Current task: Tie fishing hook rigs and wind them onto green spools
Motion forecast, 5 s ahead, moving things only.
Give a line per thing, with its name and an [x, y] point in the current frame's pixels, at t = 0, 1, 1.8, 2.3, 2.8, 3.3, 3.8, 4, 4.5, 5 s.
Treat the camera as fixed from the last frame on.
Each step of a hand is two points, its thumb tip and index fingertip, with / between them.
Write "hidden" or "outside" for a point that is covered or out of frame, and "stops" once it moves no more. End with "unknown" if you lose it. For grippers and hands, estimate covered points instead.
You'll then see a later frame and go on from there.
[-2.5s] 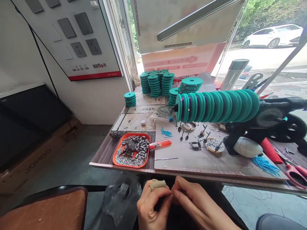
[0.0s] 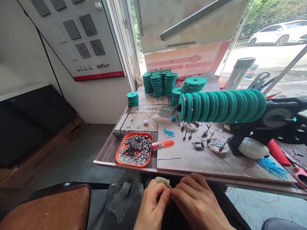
thin fishing line rig with small fittings: [170, 188] [171, 194] [167, 199] [164, 193] [165, 192] [165, 190] [164, 191] [164, 191] [163, 194] [165, 189]
left hand: [168, 187]/[165, 203] [171, 195]/[168, 204] [162, 196]/[161, 202] [151, 182]/[151, 183] [136, 161]/[139, 162] [138, 160]/[138, 163] [159, 186]/[156, 192] [159, 187]/[157, 193] [161, 194]/[161, 199] [160, 189]/[163, 191]
right hand: [177, 189]/[174, 198] [178, 196]/[176, 207] [178, 196]/[176, 204] [170, 189]/[168, 197] [169, 191]/[168, 198] [170, 191]/[169, 196] [169, 192]/[167, 198] [168, 192]/[167, 199] [168, 193]/[166, 200] [170, 188]/[167, 197]

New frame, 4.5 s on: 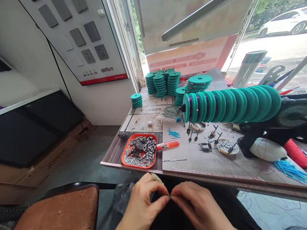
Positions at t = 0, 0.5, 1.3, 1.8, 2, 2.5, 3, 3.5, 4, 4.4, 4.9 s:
thin fishing line rig with small fittings: [170, 196] [171, 190] [182, 169] [182, 170] [183, 169] [194, 168] [194, 167] [206, 167] [210, 168] [209, 166] [195, 165]
left hand: [167, 196]/[168, 201] [167, 190]/[170, 193] [172, 194]/[177, 167] [177, 193]/[177, 170] [173, 193]/[176, 170] [168, 188]/[176, 167] [169, 189]/[177, 168] [195, 92]/[191, 96] [198, 111]/[191, 90] [171, 167]/[179, 153] [167, 190]/[175, 167]
right hand: [175, 195]/[174, 202] [177, 190]/[174, 199] [187, 168]/[189, 175] [187, 168]/[188, 174] [190, 167]/[191, 174] [215, 165]/[217, 172] [217, 171]/[218, 176] [208, 170]/[213, 176] [215, 169]/[219, 179] stops

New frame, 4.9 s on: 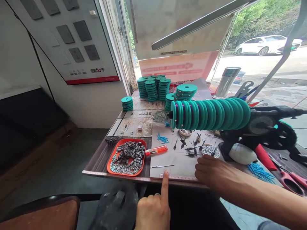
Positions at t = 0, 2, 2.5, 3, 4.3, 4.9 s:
thin fishing line rig with small fittings: [182, 172] [186, 175] [199, 168] [167, 201] [168, 197] [167, 196]
right hand: [202, 176]/[204, 185] [206, 174]/[209, 180] [204, 178]/[209, 189] [166, 206]/[171, 210] [168, 200]/[174, 208] [169, 196]/[174, 209]

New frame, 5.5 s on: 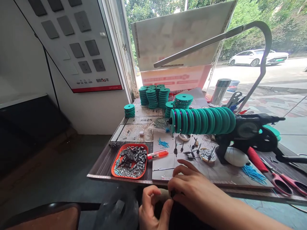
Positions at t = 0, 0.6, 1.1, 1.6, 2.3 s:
thin fishing line rig with small fittings: [172, 195] [173, 198] [177, 203] [179, 206] [175, 202]
left hand: [169, 197]/[157, 195] [171, 194]/[174, 192] [172, 197]/[174, 203] [178, 207]/[179, 210] [174, 206]/[177, 212]
right hand: [172, 197]/[174, 196] [173, 193]/[179, 203] [176, 198]/[179, 207] [178, 204]/[183, 215] [187, 197]/[177, 197]

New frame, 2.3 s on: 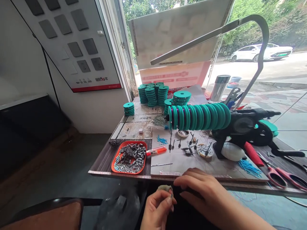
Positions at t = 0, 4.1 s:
thin fishing line rig with small fittings: [172, 195] [176, 208]
left hand: [170, 199]/[174, 205] [175, 207]/[177, 210]
right hand: [182, 190]/[173, 190] [195, 206]/[189, 200]

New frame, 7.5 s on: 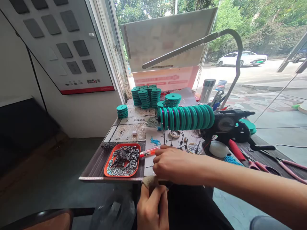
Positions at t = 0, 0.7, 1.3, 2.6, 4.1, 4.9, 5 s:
thin fishing line rig with small fittings: [162, 185] [178, 204] [177, 201] [167, 191] [179, 202] [180, 197] [180, 197]
red thread: [194, 157] [193, 172] [194, 171] [190, 168] [196, 171] [196, 168] [197, 168]
left hand: [164, 191]/[169, 191] [178, 202]/[177, 204] [177, 202]/[175, 200] [169, 189]/[172, 196] [181, 200]/[180, 207] [184, 195]/[180, 202] [184, 194]/[180, 201]
right hand: [160, 179]/[166, 179] [193, 219]/[183, 216] [189, 218]/[178, 211] [160, 183]/[163, 188] [180, 216]/[174, 205] [181, 197]/[183, 206] [182, 196]/[184, 206]

